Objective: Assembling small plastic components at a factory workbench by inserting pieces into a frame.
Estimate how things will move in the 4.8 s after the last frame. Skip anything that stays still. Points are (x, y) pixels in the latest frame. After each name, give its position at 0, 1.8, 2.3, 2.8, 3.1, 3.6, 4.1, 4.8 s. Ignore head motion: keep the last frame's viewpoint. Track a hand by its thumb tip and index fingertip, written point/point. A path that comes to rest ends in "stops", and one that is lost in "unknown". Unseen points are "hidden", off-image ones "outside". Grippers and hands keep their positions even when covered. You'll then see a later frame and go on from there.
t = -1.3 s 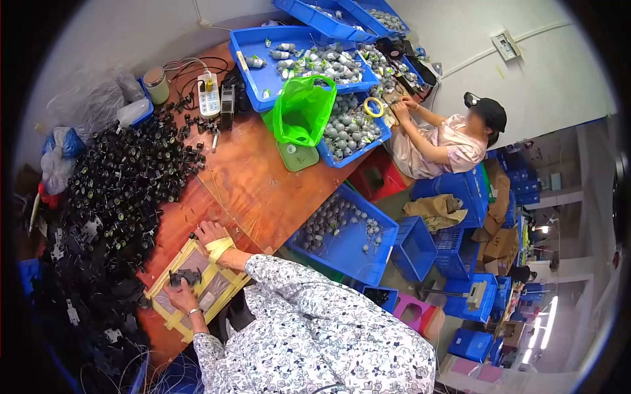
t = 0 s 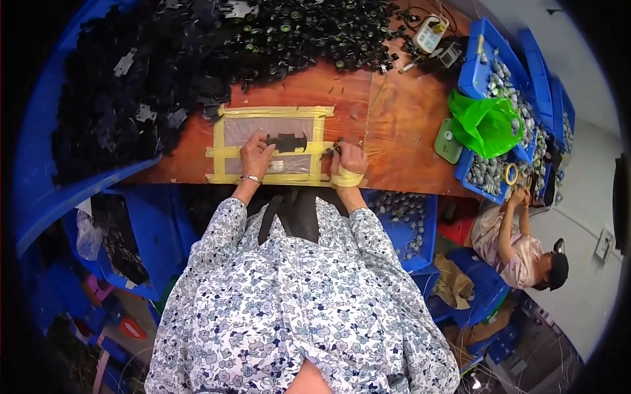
black plastic chassis plate: (286, 143) hidden (272, 152) hidden hidden hidden hidden hidden
black plastic chassis plate: hidden hidden hidden (214, 112) (235, 111) (277, 133) (268, 146) (283, 146)
axle with black wheels: hidden hidden hidden (298, 84) (320, 98) (330, 121) (307, 123) (310, 127)
left hand: (274, 147)/(268, 142) (274, 151)/(275, 146) (255, 161)/(256, 151) (223, 119)/(211, 120) (245, 119)/(240, 124) (282, 146)/(269, 135) (269, 143)/(248, 141) (272, 153)/(264, 152)
right hand: (336, 151)/(339, 145) (275, 119)/(275, 115) (274, 99)/(280, 90) (303, 94)/(302, 78) (316, 107)/(322, 94) (324, 130)/(332, 115) (320, 131)/(313, 125) (313, 132)/(314, 123)

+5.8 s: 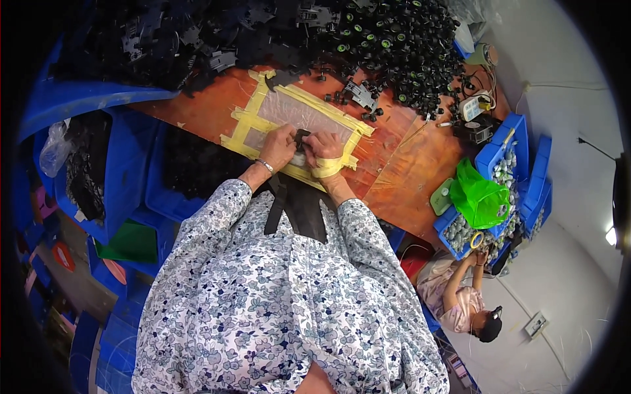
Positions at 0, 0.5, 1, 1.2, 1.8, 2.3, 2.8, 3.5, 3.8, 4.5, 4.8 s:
black plastic chassis plate: (302, 141) (327, 146) (231, 150) hidden hidden hidden hidden hidden hidden hidden hidden
black plastic chassis plate: (361, 95) (361, 95) (361, 95) (361, 95) (367, 108) (318, 134) (307, 134) (307, 137) (304, 139) (254, 144) (234, 147)
axle with black wheels: hidden hidden (373, 115) (371, 114) (381, 140) (360, 118) (364, 128) (314, 138) hidden hidden hidden
left hand: (293, 142)/(293, 136) (289, 143)/(294, 139) (214, 153)/(209, 136) (281, 120)/(285, 96) (353, 99)/(355, 91) (305, 135)/(300, 133) (294, 138)/(285, 132) (294, 140)/(291, 136) (296, 140)/(294, 136) (290, 143)/(294, 140) (219, 153)/(214, 140)
right hand: (307, 147)/(306, 141) (302, 111)/(306, 110) (376, 126)/(385, 123) (368, 118)/(376, 116) (374, 135)/(375, 134) (358, 126)/(363, 113) (355, 132)/(366, 131) (316, 147)/(318, 139) (309, 146)/(309, 140) (298, 112)/(305, 111) (360, 96)/(364, 91)

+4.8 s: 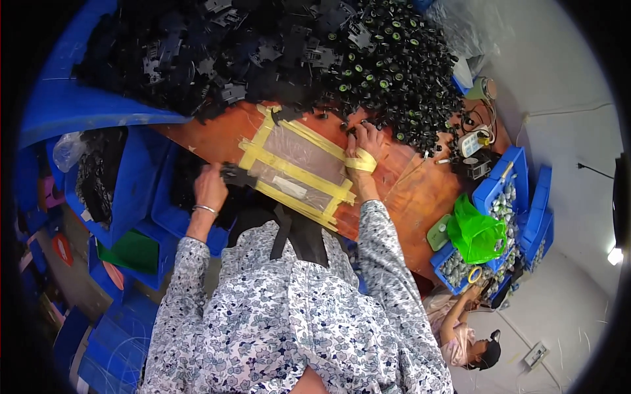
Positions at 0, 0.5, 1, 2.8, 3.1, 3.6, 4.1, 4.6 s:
black plastic chassis plate: hidden hidden (288, 150) (305, 176) (301, 180) (308, 176) hidden hidden
axle with black wheels: (349, 129) (349, 151) (348, 160) hidden hidden hidden hidden hidden
left hand: (223, 181)/(220, 167) (256, 102)/(260, 67) (302, 166)/(283, 145) (295, 176)/(296, 172) (294, 179)/(296, 176) (288, 174)/(287, 171) (290, 176)/(290, 173) (233, 170)/(220, 152)
right hand: (357, 133)/(361, 128) (345, 153)/(350, 151) (346, 156)/(361, 152) (307, 181)/(305, 175) (308, 148)/(311, 144) (355, 135)/(354, 136) (303, 142)/(306, 136) (370, 133)/(378, 124)

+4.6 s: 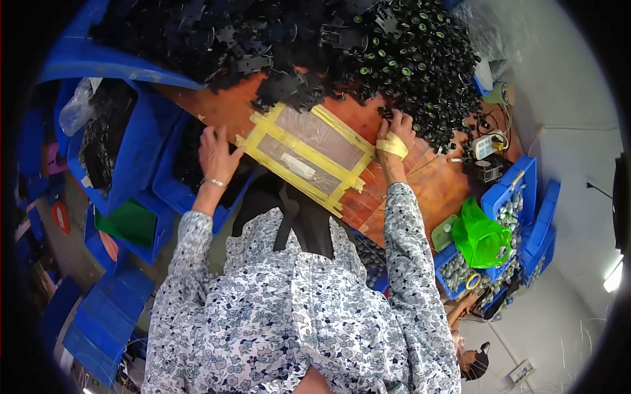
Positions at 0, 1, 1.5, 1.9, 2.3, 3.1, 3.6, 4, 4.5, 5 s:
axle with black wheels: (385, 114) (354, 153) (308, 140) (313, 151) hidden hidden hidden hidden hidden hidden
axle with black wheels: hidden (365, 118) (365, 118) (365, 118) (365, 118) (365, 118) (361, 120) (361, 158) (344, 145) (302, 139)
left hand: (240, 144)/(228, 124) (302, 161)/(306, 149) (297, 151)/(294, 138) (302, 158)/(302, 150) (301, 157)/(303, 153) (282, 158)/(286, 155) (262, 112)/(252, 91) (282, 146)/(289, 128) (284, 141)/(283, 128) (290, 141)/(293, 132)
right hand: (384, 121)/(393, 113) (353, 156)/(357, 152) (309, 149)/(314, 144) (314, 163)/(318, 156) (313, 164)/(316, 158) (329, 124)/(333, 121) (360, 126)/(363, 123) (362, 160)/(366, 160) (343, 154)/(349, 150) (301, 159)/(308, 152)

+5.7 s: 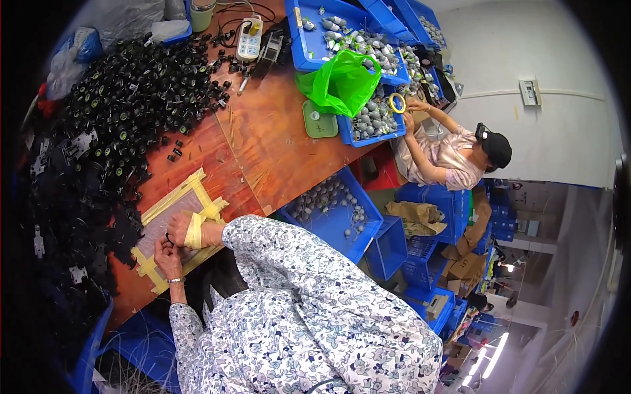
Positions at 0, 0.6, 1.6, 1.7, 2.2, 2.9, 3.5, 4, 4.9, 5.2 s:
black plastic chassis plate: (169, 240) (193, 221) (176, 236) (179, 237) (182, 239) hidden hidden hidden hidden hidden
black plastic chassis plate: hidden hidden hidden hidden hidden hidden (183, 226) (185, 226) (175, 258) (173, 268)
axle with black wheels: hidden hidden (179, 150) (179, 150) (179, 150) (190, 175) (189, 220) hidden hidden hidden
left hand: (176, 243)/(169, 238) (173, 247)/(169, 240) (181, 242)/(174, 236) (180, 242)/(174, 235) (179, 255)/(172, 249) (136, 236)/(132, 228) (173, 230)/(166, 234) (185, 232)/(181, 232) (179, 242)/(177, 234) (168, 284)/(167, 283)
right hand: (183, 243)/(181, 237) (164, 233)/(163, 222) (165, 210)/(166, 207) (164, 211)/(165, 208) (169, 196)/(167, 188) (195, 178)/(194, 171) (196, 224)/(192, 217) (192, 226)/(186, 223) (161, 218)/(161, 210) (196, 180)/(197, 178)

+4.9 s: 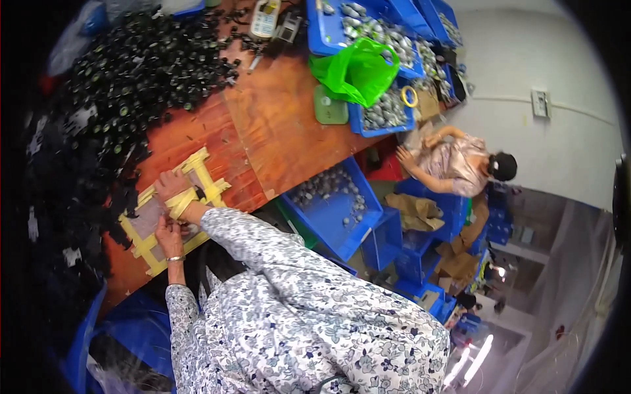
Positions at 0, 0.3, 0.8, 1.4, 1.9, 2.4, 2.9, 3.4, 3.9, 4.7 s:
black plastic chassis plate: hidden hidden hidden (172, 207) (186, 211) (183, 212) (178, 215) (187, 210) (185, 213) hidden
axle with black wheels: hidden hidden hidden hidden hidden hidden (207, 162) (183, 206) hidden hidden
left hand: (179, 219)/(177, 211) (164, 262)/(163, 261) (129, 217)/(109, 212) (165, 209)/(159, 225) (178, 216)/(171, 222) (177, 224)/(169, 222) (173, 226)/(163, 223) (185, 218)/(178, 215) (186, 219)/(179, 216) (186, 224)/(182, 214)
right hand: (161, 194)/(163, 186) (201, 156)/(202, 154) (157, 148)/(152, 136) (180, 137)/(176, 132) (186, 145)/(181, 139) (165, 144)/(166, 138) (208, 168)/(209, 160) (191, 217)/(189, 208) (194, 212)/(186, 210) (167, 193)/(168, 190)

